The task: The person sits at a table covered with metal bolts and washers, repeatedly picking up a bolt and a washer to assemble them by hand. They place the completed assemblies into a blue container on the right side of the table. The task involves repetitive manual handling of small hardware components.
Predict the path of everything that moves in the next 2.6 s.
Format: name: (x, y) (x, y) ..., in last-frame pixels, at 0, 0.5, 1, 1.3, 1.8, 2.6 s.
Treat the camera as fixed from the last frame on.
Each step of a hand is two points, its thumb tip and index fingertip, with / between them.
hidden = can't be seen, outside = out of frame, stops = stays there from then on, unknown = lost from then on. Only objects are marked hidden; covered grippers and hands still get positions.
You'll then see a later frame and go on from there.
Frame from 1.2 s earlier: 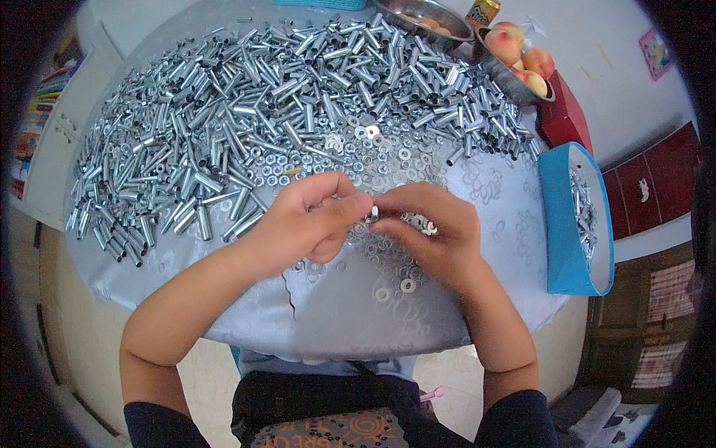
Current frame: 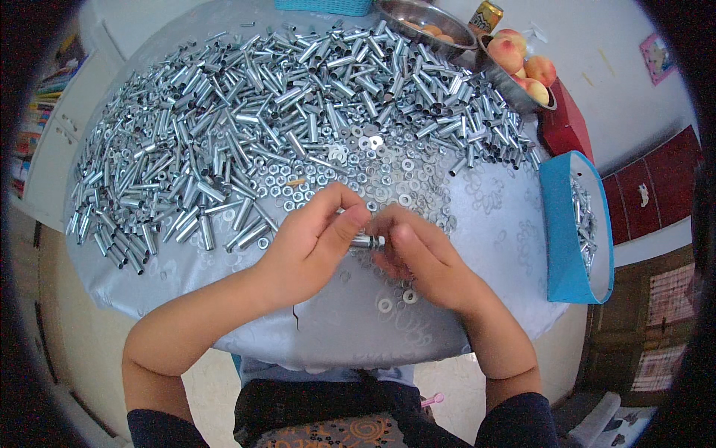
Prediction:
right hand: (384, 231)/(376, 247) (375, 257)/(375, 241) (372, 266)/(374, 248) (376, 256)/(378, 246) (375, 258)/(375, 244) (374, 243)/(374, 249)

